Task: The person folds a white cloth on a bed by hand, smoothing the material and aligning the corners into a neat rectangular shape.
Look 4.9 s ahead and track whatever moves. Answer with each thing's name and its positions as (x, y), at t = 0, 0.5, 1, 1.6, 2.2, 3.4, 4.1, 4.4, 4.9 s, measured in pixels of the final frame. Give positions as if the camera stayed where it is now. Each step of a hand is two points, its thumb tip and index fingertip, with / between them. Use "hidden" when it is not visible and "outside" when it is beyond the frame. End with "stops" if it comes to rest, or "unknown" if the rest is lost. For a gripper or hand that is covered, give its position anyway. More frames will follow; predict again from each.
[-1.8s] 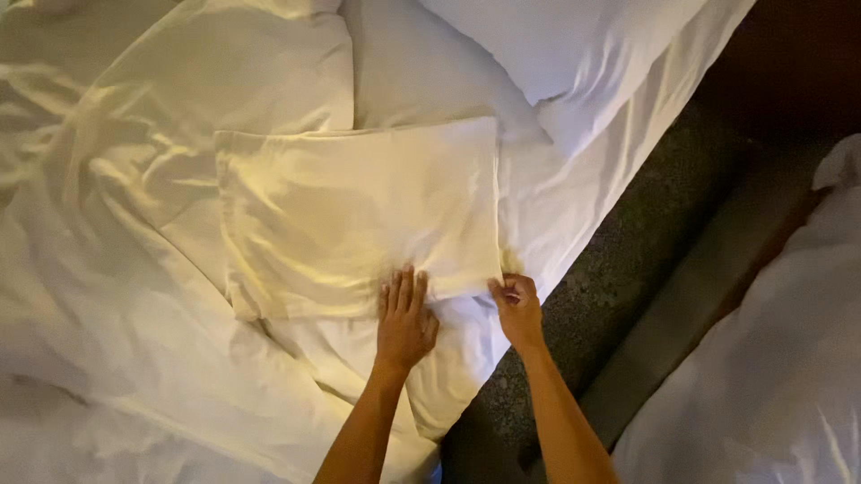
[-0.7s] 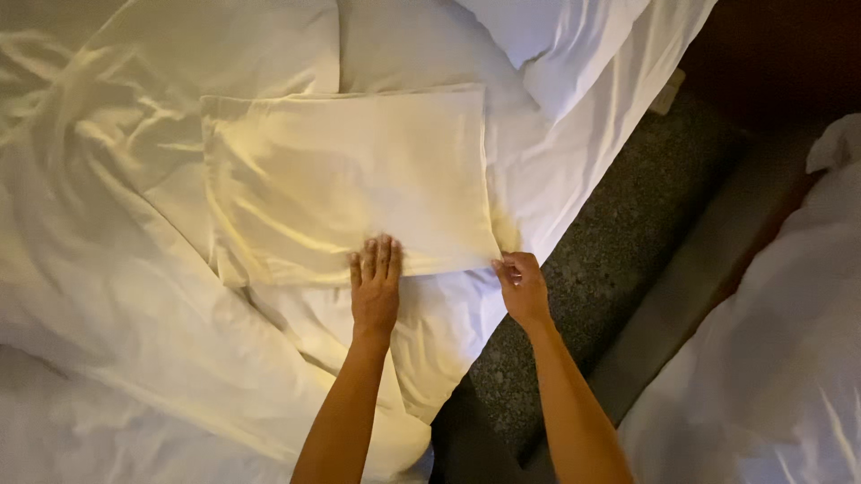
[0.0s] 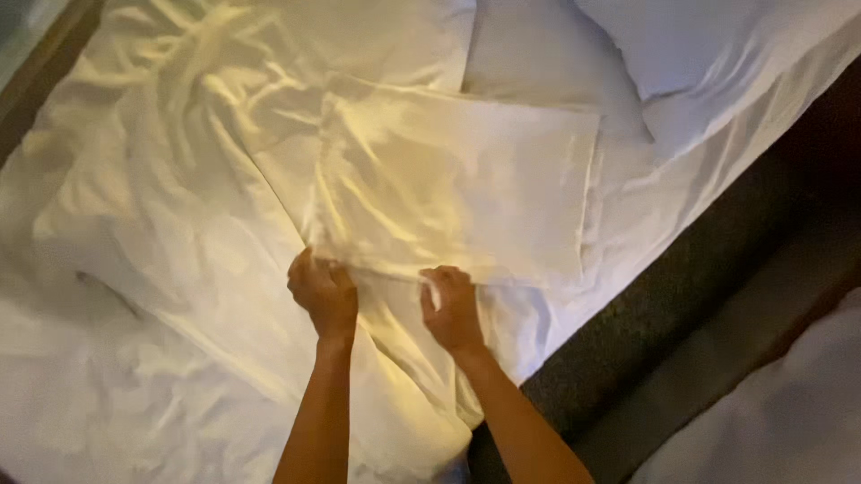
white cloth: (455, 186) (454, 182) (445, 178) (448, 185) (449, 187) (454, 138) (459, 148) stops
left hand: (334, 265)/(318, 246) (306, 247)/(309, 247) (328, 249)/(325, 253) (381, 285)/(364, 264) (470, 276)/(467, 283) (454, 131)/(457, 137) (404, 261)/(407, 257) (380, 337)/(383, 331) (366, 263)/(354, 242)
right hand: (428, 283)/(421, 273) (361, 258)/(360, 247) (369, 262)/(368, 257) (439, 294)/(451, 279) (551, 275)/(541, 282) (578, 130)/(568, 135) (456, 249)/(454, 247) (422, 313)/(418, 304) (403, 248)/(400, 233)

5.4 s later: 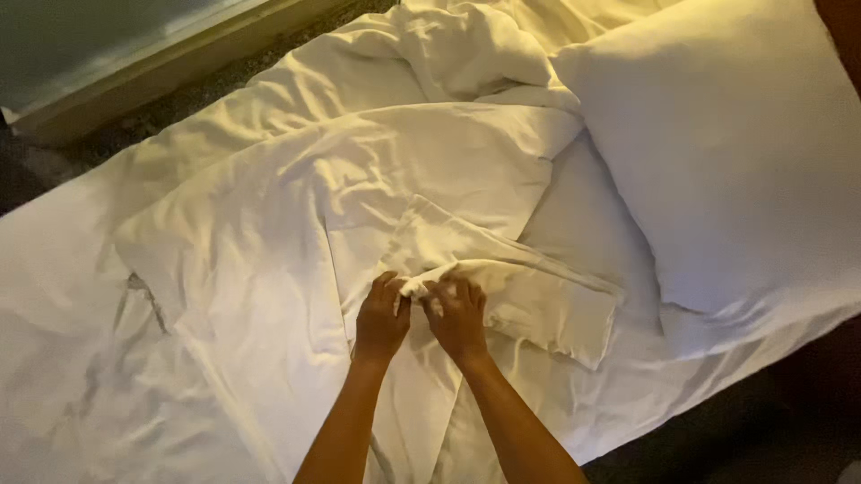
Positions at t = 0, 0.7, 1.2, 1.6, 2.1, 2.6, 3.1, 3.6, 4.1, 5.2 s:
left hand: (405, 294)/(406, 283) (408, 204)/(405, 213) (426, 211)/(422, 198) (493, 247)/(482, 215) (495, 247)/(484, 217) (515, 328)/(516, 298) outside/(447, 463) outside/(473, 468) (579, 349)/(573, 332) (548, 323)/(539, 308)
right hand: (426, 298)/(429, 285) (446, 235)/(464, 244) (510, 267)/(521, 262) (562, 278)/(572, 283) (601, 291)/(611, 292) (587, 360)/(603, 336) outside/(536, 472) (587, 441)/(581, 425) (594, 327)/(601, 318) (552, 291)/(556, 299)

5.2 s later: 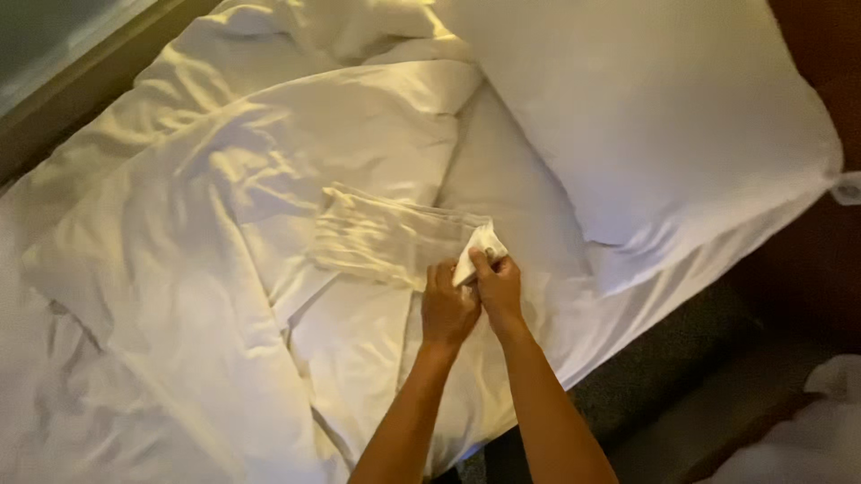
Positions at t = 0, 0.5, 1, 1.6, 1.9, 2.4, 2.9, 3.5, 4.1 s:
white cloth: (410, 242) (389, 235) (386, 241) (383, 237) (381, 249) (412, 291) (512, 353) (575, 478) outside
left hand: (469, 280)/(458, 267) (323, 226)/(327, 229) (369, 221)/(355, 202) (353, 214)/(320, 216) (346, 220)/(339, 235) (365, 268)/(361, 278) (461, 341)/(456, 339) outside/(529, 464) outside
right hand: (470, 248)/(478, 255) (341, 205)/(349, 202) (415, 234)/(440, 237) (397, 229)/(422, 235) (406, 241)/(419, 235) (460, 293)/(464, 268) (573, 343)/(566, 312) (663, 471)/(637, 457) outside

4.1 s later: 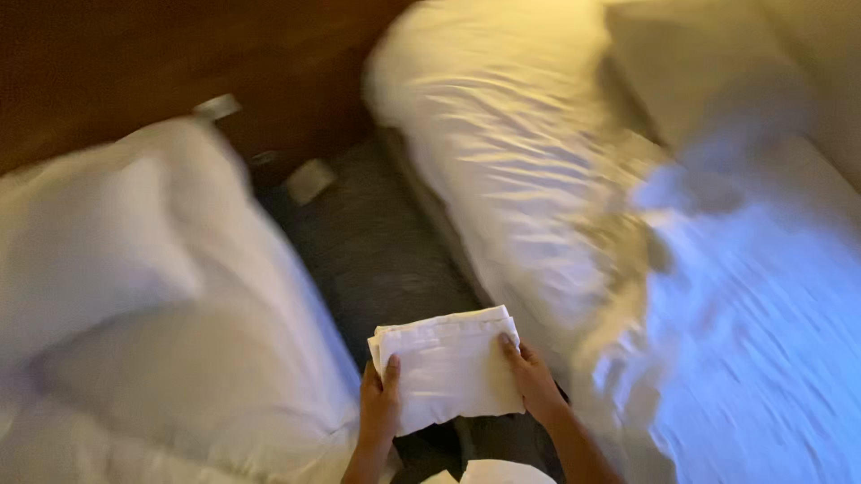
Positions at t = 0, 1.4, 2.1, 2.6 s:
white cloth: (448, 368) outside outside outside
left hand: (393, 360)/(395, 354) outside outside outside
right hand: (504, 340)/(491, 348) outside outside outside

